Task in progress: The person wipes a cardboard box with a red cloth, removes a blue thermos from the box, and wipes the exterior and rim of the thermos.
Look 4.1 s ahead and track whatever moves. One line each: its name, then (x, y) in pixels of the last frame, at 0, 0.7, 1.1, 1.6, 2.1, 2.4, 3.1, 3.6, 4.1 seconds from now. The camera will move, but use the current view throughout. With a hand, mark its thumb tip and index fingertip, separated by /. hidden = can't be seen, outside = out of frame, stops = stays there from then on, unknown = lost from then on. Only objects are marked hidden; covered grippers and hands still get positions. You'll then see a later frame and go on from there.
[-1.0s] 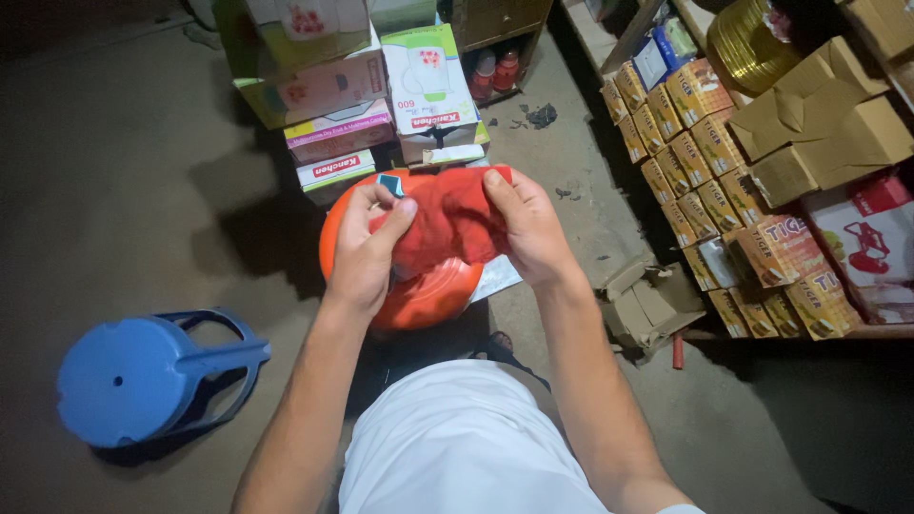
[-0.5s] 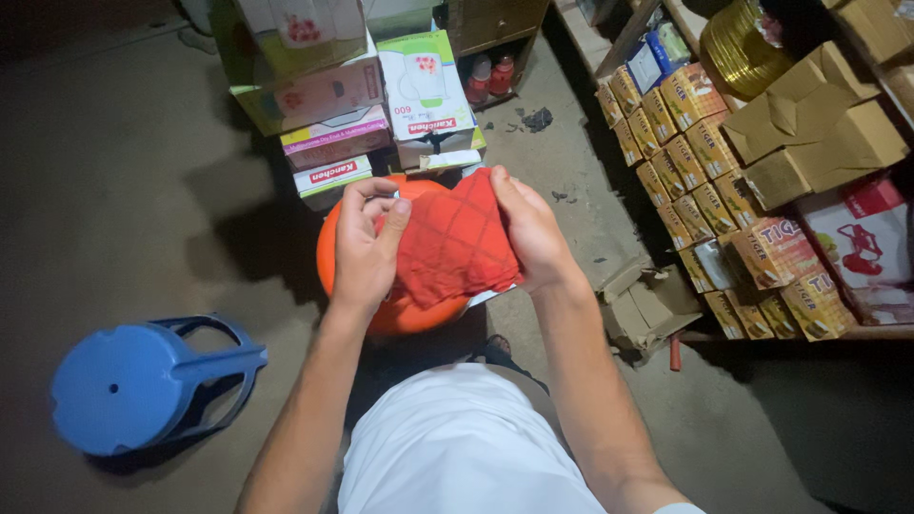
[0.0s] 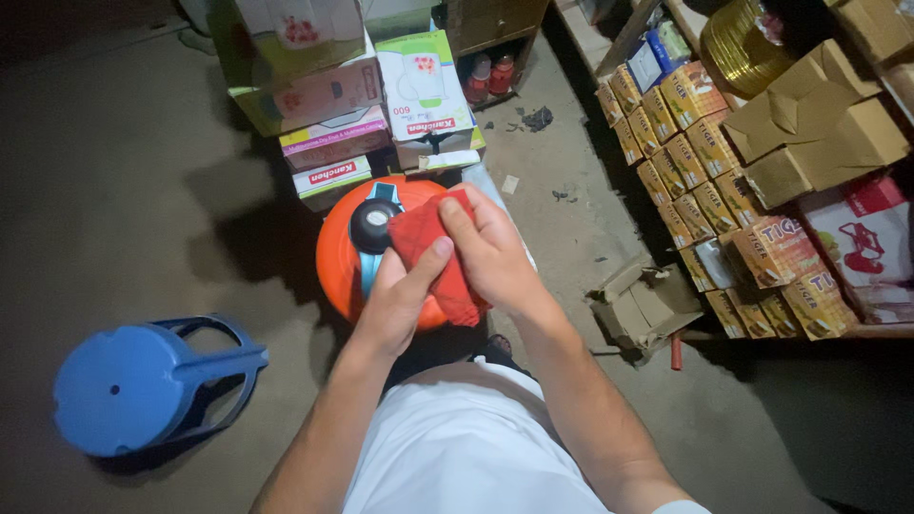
red cloth: (433, 250) (421, 243) (436, 241) (479, 199) (409, 206) (410, 205) (417, 212) (449, 181) (483, 179)
left hand: (438, 242)/(448, 215) (408, 229)/(428, 205) (411, 243)/(414, 203) (415, 255)/(361, 210) (403, 257)/(337, 216) (408, 261)/(345, 220) (391, 278)/(322, 229) (351, 285)/(303, 234) (342, 273)/(315, 232)
right hand: (447, 203)/(433, 211) (423, 243)/(438, 186) (442, 227)/(431, 209) (487, 180)/(492, 178) (416, 232)/(417, 214) (418, 238)/(411, 202) (436, 238)/(418, 204) (461, 202)/(447, 167) (476, 215)/(470, 172)

